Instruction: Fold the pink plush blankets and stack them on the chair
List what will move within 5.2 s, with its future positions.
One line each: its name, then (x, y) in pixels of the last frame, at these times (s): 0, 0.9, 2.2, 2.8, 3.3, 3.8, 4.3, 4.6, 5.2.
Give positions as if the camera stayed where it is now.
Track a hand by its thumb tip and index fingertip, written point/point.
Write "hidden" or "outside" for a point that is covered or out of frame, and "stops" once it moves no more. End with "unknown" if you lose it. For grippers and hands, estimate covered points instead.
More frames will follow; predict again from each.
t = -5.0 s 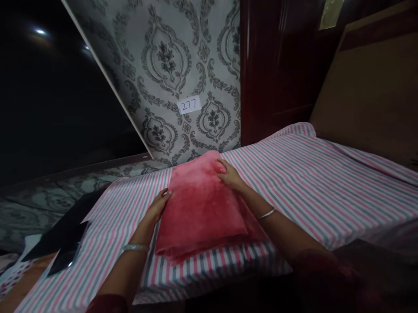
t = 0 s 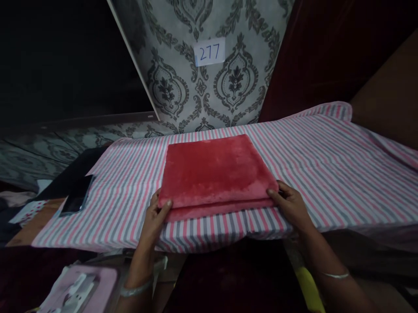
left hand: (171, 197)/(170, 190) (157, 192)/(159, 187) (192, 150)/(186, 145) (190, 151)/(182, 147) (193, 149)/(183, 141) (217, 188)/(212, 172) (217, 189)/(214, 173) (233, 215)/(233, 192) (233, 218)/(233, 193)
right hand: (266, 188)/(269, 193) (280, 179)/(278, 178) (227, 144)/(229, 141) (228, 145)/(230, 143) (227, 146)/(228, 138) (219, 178)/(214, 168) (221, 177)/(214, 166) (212, 174)/(201, 166) (204, 152)/(201, 144)

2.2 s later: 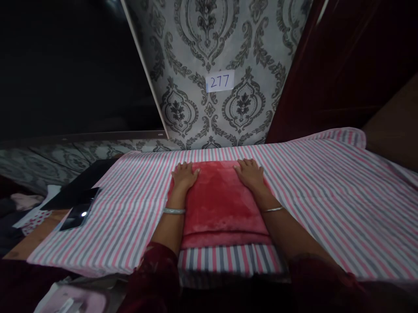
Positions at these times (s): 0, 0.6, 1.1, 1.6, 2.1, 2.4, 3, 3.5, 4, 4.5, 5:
left hand: (199, 169)/(193, 163) (196, 170)/(189, 165) (200, 169)/(190, 160) (223, 213)/(218, 194) (223, 215)/(220, 195) (239, 247)/(240, 219) (239, 250)/(240, 221) (237, 249)/(239, 222) (191, 189)/(202, 185) (204, 176)/(209, 168) (205, 177)/(209, 167)
right hand: (234, 166)/(236, 162) (236, 166)/(238, 164) (235, 168)/(236, 159) (225, 202)/(220, 190) (227, 201)/(220, 188) (219, 198)/(207, 188) (210, 172)/(208, 162) (211, 173)/(207, 163) (205, 241)/(189, 225) (179, 221)/(171, 207) (181, 244)/(168, 218)

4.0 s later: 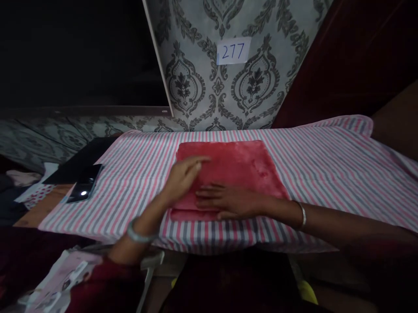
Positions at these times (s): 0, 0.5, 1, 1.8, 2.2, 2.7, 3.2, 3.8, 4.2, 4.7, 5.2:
left hand: (202, 164)/(211, 161) (209, 156)/(213, 149) (209, 157)/(213, 148) (246, 152)/(251, 147) (259, 158)/(264, 155) (261, 164)/(266, 159) (252, 160)/(259, 153) (207, 156)/(213, 148) (208, 155)/(212, 147) (174, 188)/(175, 191) (173, 195)/(170, 191)
right hand: (212, 214)/(195, 200) (185, 197)/(176, 184) (188, 216)/(174, 194) (240, 184)/(227, 173) (239, 190)/(229, 175) (250, 224)/(236, 205) unknown

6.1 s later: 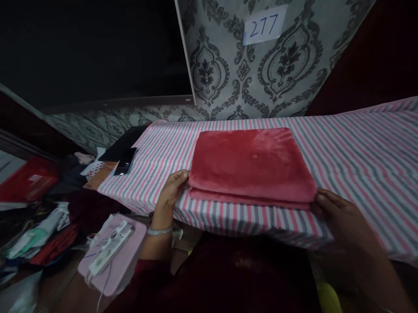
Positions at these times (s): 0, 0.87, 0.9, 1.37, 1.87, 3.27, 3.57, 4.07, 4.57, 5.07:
folded pink plush blanket: (249, 163) (247, 159) (247, 161) (243, 160) (241, 161) (244, 165) (241, 162) (244, 159) (241, 158) (247, 158)
left hand: (193, 175)/(190, 180) (194, 175)/(197, 171) (195, 178)/(197, 174) (202, 173)/(198, 170) (201, 162)/(197, 161) (208, 132)/(204, 136) (209, 134)/(203, 133) (199, 169)/(195, 159) (198, 179)/(196, 178) (198, 187)/(198, 176)
right hand: (309, 195)/(310, 192) (330, 183)/(331, 187) (327, 185)/(328, 190) (313, 170)/(309, 177) (294, 154)/(300, 163) (282, 130)/(281, 138) (286, 143)/(286, 144) (306, 190)/(311, 165) (319, 199)/(318, 201) (312, 197)/(315, 189)

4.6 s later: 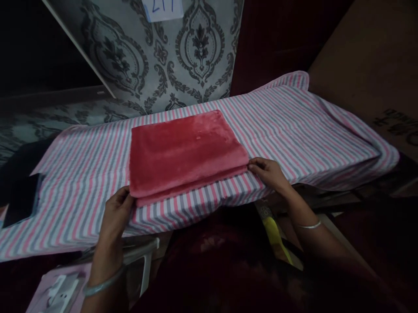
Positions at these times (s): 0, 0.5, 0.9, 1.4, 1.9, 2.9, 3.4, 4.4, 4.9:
left hand: (140, 189)/(139, 188) (138, 199)/(139, 186) (145, 198)/(143, 193) (137, 195)/(142, 191) (137, 193)/(143, 191) (168, 132)/(161, 122) (174, 136)/(165, 129) (161, 137)/(152, 130) (162, 139)/(151, 132)
right hand: (247, 166)/(248, 168) (240, 167)/(243, 160) (242, 171)/(241, 155) (239, 164)/(240, 165) (244, 164)/(245, 167) (192, 120)/(193, 107) (189, 130)/(191, 123) (199, 128)/(201, 120) (200, 129)/(202, 122)

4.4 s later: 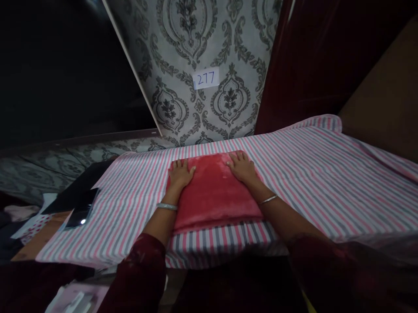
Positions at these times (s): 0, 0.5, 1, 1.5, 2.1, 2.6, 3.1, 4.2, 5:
left hand: (193, 167)/(186, 160) (193, 168)/(185, 161) (199, 169)/(190, 159) (214, 203)/(208, 184) (214, 203)/(207, 184) (219, 174)/(217, 162) (219, 173)/(217, 161) (199, 177)/(192, 166) (193, 180)/(186, 170)

